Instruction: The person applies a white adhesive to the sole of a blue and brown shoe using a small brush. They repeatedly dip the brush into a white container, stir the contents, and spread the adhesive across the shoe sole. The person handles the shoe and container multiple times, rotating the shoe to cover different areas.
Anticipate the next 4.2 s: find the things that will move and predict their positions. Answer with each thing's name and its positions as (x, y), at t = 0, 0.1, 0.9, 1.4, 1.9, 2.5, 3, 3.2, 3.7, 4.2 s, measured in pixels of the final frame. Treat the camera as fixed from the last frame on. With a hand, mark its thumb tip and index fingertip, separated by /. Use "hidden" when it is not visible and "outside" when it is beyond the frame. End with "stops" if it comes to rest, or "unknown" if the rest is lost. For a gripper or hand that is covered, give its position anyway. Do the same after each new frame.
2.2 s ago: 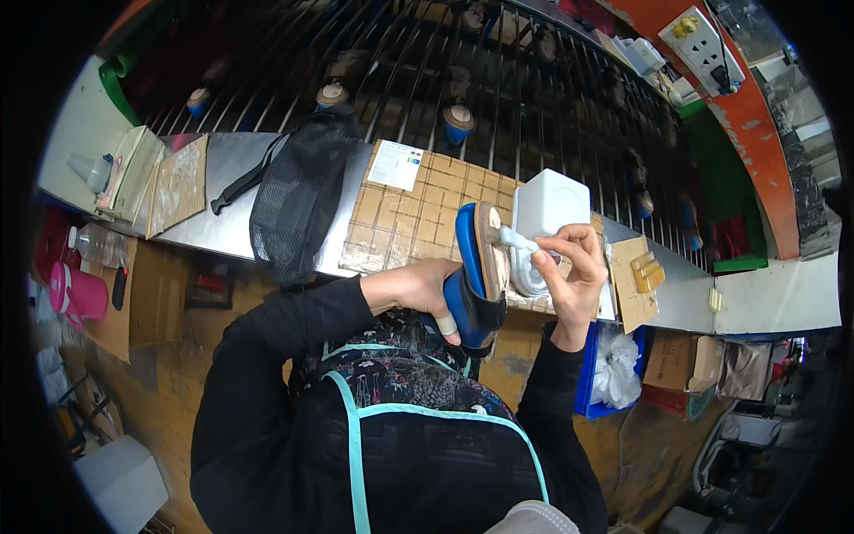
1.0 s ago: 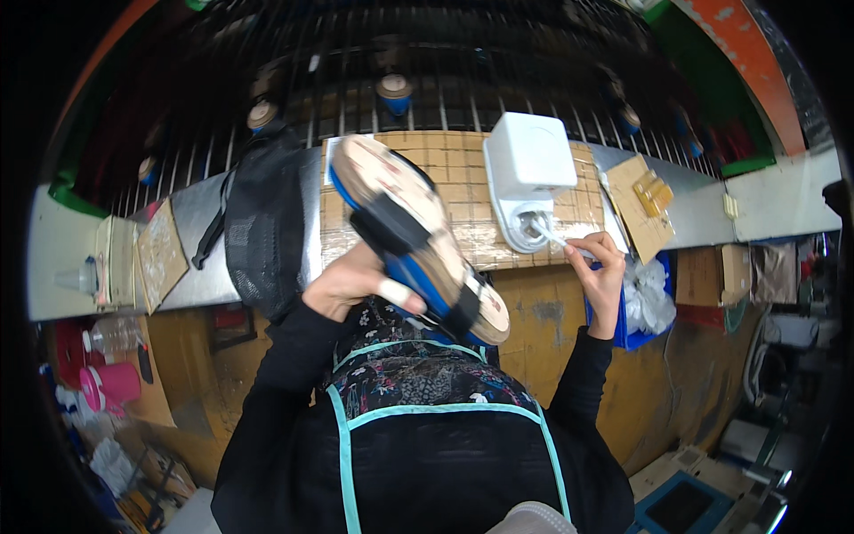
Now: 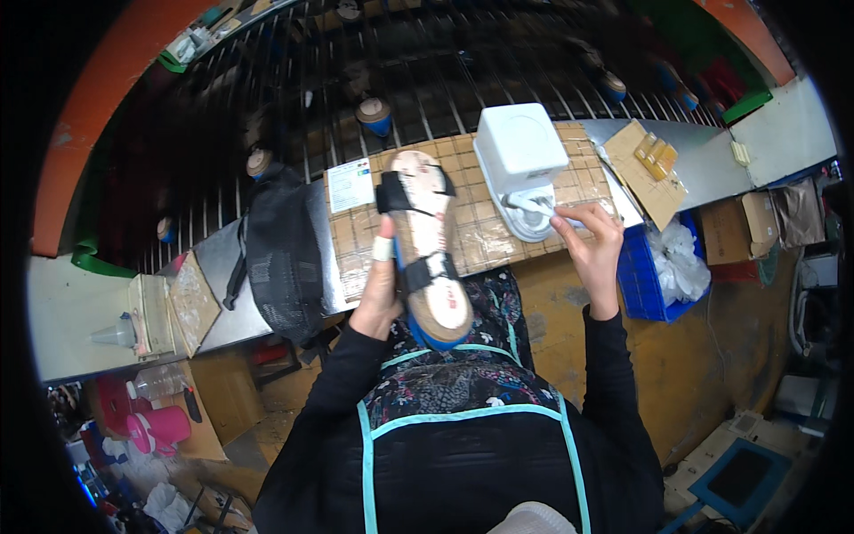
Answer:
small white brush: (539, 208) (521, 204) (426, 187) (433, 206) (437, 228) (425, 213) (438, 235) (443, 244) (440, 236) (438, 256)
black-strapped sandal on blue last: (424, 248) (433, 242) (398, 248) (399, 236) (390, 237) (386, 237) (378, 217) (378, 214) (379, 232) (361, 236)
left hand: (381, 218)/(424, 214) (389, 215)/(439, 211) (391, 264)/(399, 230) (366, 224)/(402, 211) (347, 212)/(394, 198) (359, 226)/(385, 209) (345, 199)/(381, 184) (344, 188)/(381, 174) (336, 206)/(372, 190) (339, 215)/(346, 195)
right hand: (555, 222)/(560, 211) (541, 221)/(548, 205) (455, 202)/(457, 181) (462, 208)/(461, 189) (455, 239)/(457, 220) (451, 224)/(452, 205) (464, 241)/(463, 225) (468, 247)/(466, 232) (460, 247)/(459, 232) (462, 264)/(463, 249)

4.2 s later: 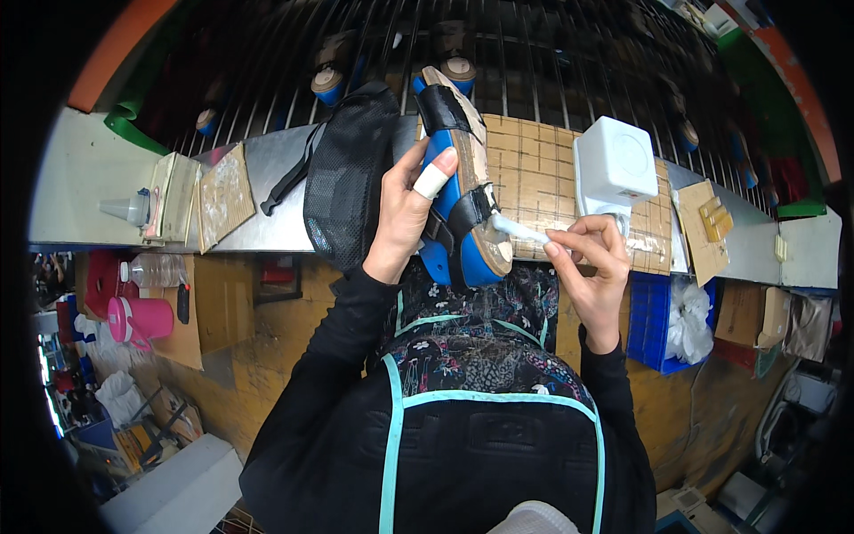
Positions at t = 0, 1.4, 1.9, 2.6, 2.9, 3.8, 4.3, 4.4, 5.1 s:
small white brush: (526, 232) (518, 241) (507, 260) (548, 217) (503, 267) (650, 201) (713, 139) (708, 124) (675, 106)
black-strapped sandal on blue last: (458, 184) (485, 266) (491, 301) (489, 267) (476, 178) (538, 151) (656, 82) (649, 77) (576, 83)
black-strapped sandal on blue last: (683, 127) (683, 127) (683, 127) (683, 127) (683, 127) (683, 127) (674, 119) (673, 118) (663, 111)
left hand: (452, 154)/(451, 139) (483, 222)/(527, 252) (501, 255)/(537, 314) (478, 207)/(531, 253) (419, 140)/(489, 147) (453, 131)/(503, 118) (497, 132)/(539, 146) (488, 132)/(528, 139) (492, 135)/(531, 144)
right hand: (545, 248)/(552, 234) (539, 238)/(537, 219) (529, 254)/(526, 236) (569, 221)/(567, 206) (527, 278)/(536, 265) (581, 231)/(606, 212) (699, 122)/(687, 118) (683, 103)/(684, 114) (649, 127)/(673, 116)

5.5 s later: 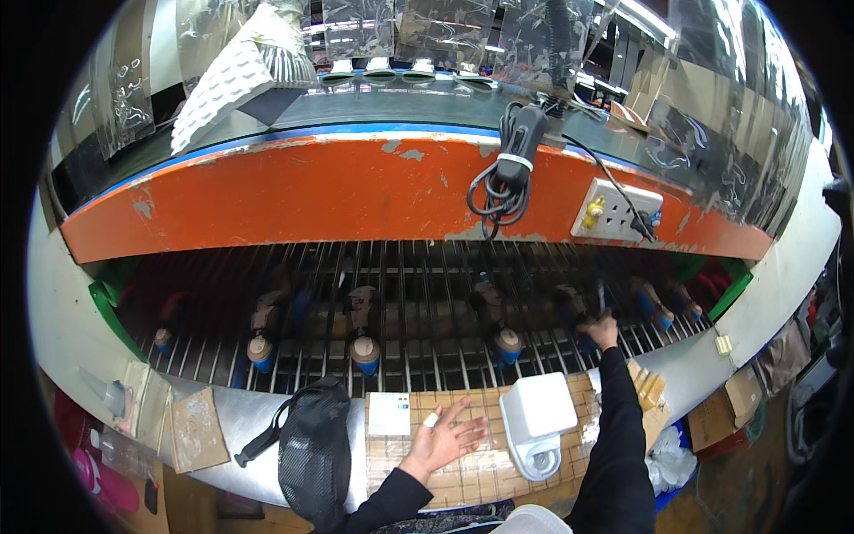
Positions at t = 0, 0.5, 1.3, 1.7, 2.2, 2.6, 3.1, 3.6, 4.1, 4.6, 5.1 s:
small white brush: (602, 300) (662, 373) (556, 455) (557, 455) (560, 465) (550, 462) (486, 467) (490, 448) (488, 460) (497, 475) (477, 463)
black-strapped sandal on blue last: (582, 324) (578, 378) (362, 489) (339, 464) (393, 482) (459, 488) (446, 486) (438, 484) (443, 483) (442, 474) (433, 477)
left hand: (436, 404)/(469, 400) (467, 440)/(505, 427) outside/(329, 454) (356, 494)/(325, 435) (375, 456)/(373, 417) (473, 476)/(450, 460) (449, 484)/(448, 485) (441, 486)/(440, 489) (443, 483)/(443, 485) (439, 474)/(434, 473) (430, 477)/(432, 480)
right hand: (579, 326)/(604, 312) (630, 409)/(638, 399) (570, 463)/(574, 461) (569, 462)/(571, 459) (574, 467)/(573, 471) (566, 473)/(572, 467) (499, 483)/(507, 470) (505, 459)/(515, 447) (509, 466)/(517, 456) (510, 480)/(516, 468) (503, 475)/(510, 467)

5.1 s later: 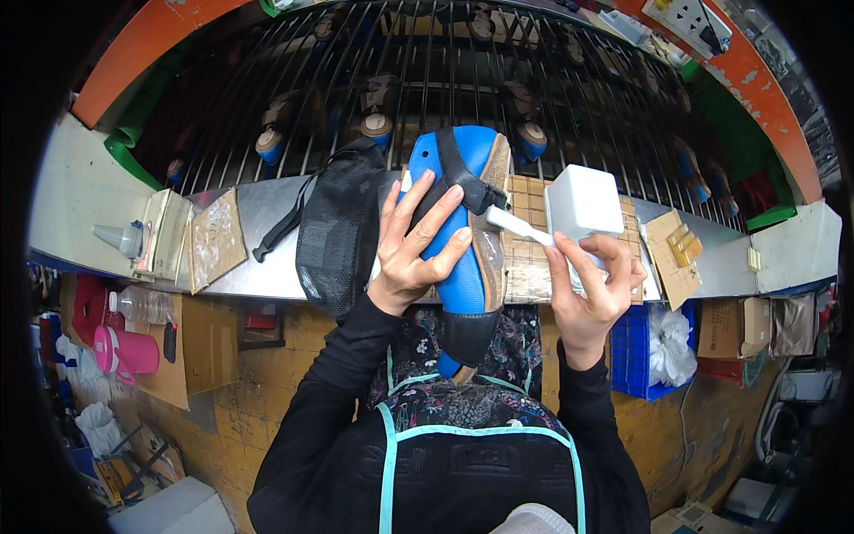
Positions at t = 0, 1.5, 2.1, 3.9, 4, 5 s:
small white brush: (522, 227) (517, 251) (507, 286) (523, 278) (523, 277) (547, 232)
black-strapped sandal on blue last: (467, 248) (454, 244) (448, 231) (453, 209) (453, 209) (489, 210)
left hand: (466, 240)/(471, 234) (453, 230)/(455, 224) (448, 218)/(436, 207) (445, 192)/(436, 158) (444, 193)/(436, 159) (469, 225)/(465, 181)
right hand: (548, 252)/(559, 237) (543, 262)/(550, 243) (520, 294)/(532, 276) (535, 294)/(540, 280) (535, 293)/(541, 279) (554, 246)/(565, 231)

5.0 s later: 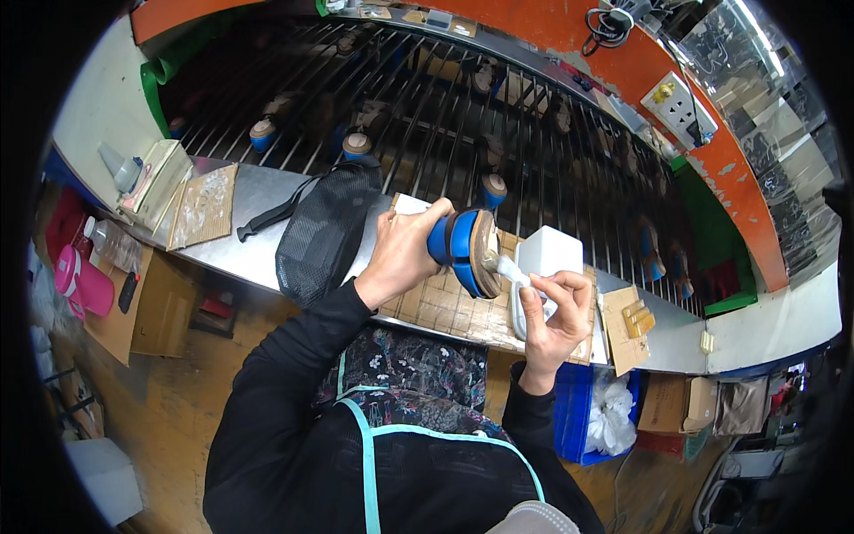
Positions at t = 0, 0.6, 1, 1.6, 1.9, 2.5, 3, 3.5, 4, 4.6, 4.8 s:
small white brush: (515, 274) (515, 276) (511, 302) (533, 330) (548, 331) (546, 341) (509, 305) (500, 264) (500, 289) (490, 283) (489, 282)
black-strapped sandal on blue last: (467, 248) (472, 277) (471, 310) (455, 320) (428, 294) (402, 292) (468, 301) (453, 295) (457, 297) (455, 296) (451, 294)
left hand: (445, 258)/(453, 218) (445, 340)/(468, 293) (445, 370)/(474, 338) (438, 372)/(465, 336) (389, 279)/(436, 251) (358, 236)/(431, 260) (455, 281)/(469, 286) (452, 299)/(454, 282) (452, 268)/(463, 278) (448, 273)/(460, 272) (447, 272)/(457, 269)
right hand: (519, 287)/(532, 275) (516, 289)/(526, 279) (513, 309)/(523, 299) (536, 335)/(541, 327) (558, 344)/(562, 344) (556, 344)/(555, 349) (519, 319)/(529, 308) (509, 284)/(519, 273) (517, 295)/(526, 281) (502, 304)/(510, 294) (503, 303)/(514, 292)

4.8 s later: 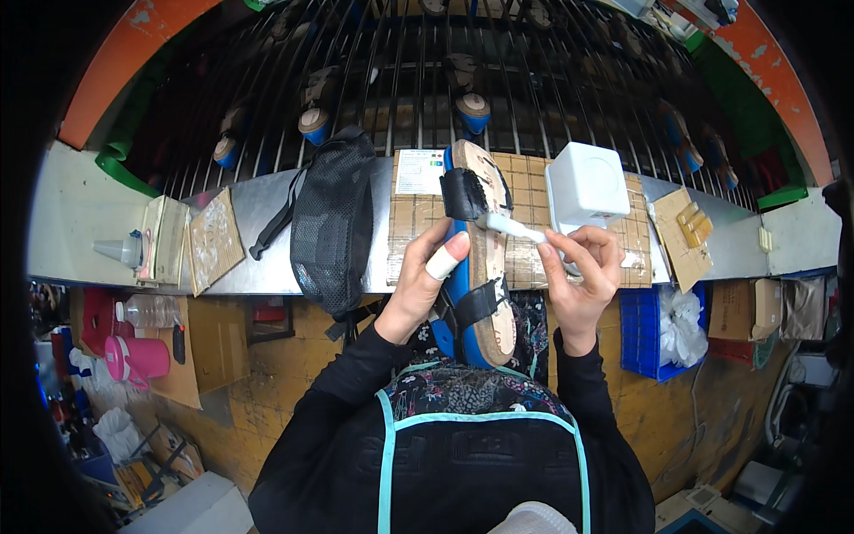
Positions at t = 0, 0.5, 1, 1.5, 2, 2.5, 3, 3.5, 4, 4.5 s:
small white brush: (518, 228) (519, 259) (536, 262) (515, 281) (516, 283) (517, 280) (473, 291) (502, 248) (550, 174) (628, 248)
black-strapped sandal on blue last: (476, 254) (469, 232) (476, 233) (447, 232) (442, 231) (461, 251) (455, 307) (460, 273) (472, 243) (517, 208)
left hand: (462, 234)/(478, 220) (454, 208)/(468, 196) (458, 204)/(474, 193) (436, 210)/(440, 190) (429, 201)/(441, 189) (443, 196)/(470, 204) (444, 266)/(494, 285) (430, 220)/(487, 234) (430, 226)/(472, 217) (438, 177)/(491, 165)
right hand: (539, 249)/(549, 234) (533, 271)/(540, 255) (549, 260)/(555, 247) (534, 292)/(539, 279) (528, 290)/(536, 273) (525, 284)/(529, 265) (496, 283)/(493, 262) (528, 267)/(534, 250) (563, 211)/(574, 200) (573, 283)/(590, 246)

